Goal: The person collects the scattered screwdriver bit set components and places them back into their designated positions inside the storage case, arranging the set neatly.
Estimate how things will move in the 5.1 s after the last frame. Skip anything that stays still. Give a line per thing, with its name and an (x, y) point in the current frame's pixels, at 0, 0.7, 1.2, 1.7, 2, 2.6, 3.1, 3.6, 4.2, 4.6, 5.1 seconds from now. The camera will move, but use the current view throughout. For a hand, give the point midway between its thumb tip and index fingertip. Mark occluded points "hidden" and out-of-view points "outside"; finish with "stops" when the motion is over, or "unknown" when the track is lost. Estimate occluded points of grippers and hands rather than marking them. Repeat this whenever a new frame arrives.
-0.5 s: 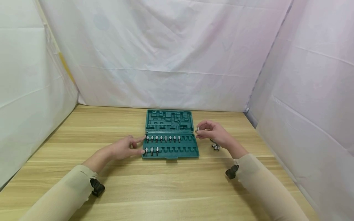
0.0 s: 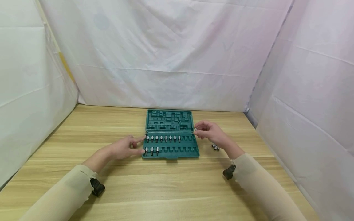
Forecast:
silver socket with black screwdriver bit: (195, 130) (188, 130) (185, 135) (184, 138) stops
right hand: (195, 130) (188, 130) (185, 135) (184, 137) (184, 138) (184, 139) (184, 139) (196, 129) (223, 136) (227, 143) (228, 146)

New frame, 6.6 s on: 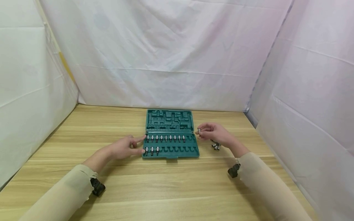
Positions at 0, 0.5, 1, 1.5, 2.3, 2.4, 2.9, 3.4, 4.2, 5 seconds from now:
silver socket with black screwdriver bit: (199, 131) (193, 132) (189, 137) stops
right hand: (200, 131) (193, 132) (189, 137) (189, 138) (189, 139) (189, 138) (189, 138) (195, 133) (225, 134) (227, 138)

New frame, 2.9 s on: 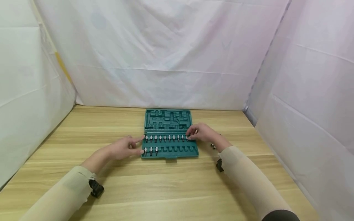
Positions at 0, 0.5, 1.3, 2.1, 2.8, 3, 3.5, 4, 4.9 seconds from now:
silver socket with black screwdriver bit: hidden hidden (222, 136) (222, 136) (223, 137) (227, 138) (229, 139) (226, 133) (206, 128)
right hand: (188, 138) (194, 133) (225, 133) (226, 137) (226, 138) (228, 138) (231, 141) (227, 133) (206, 129)

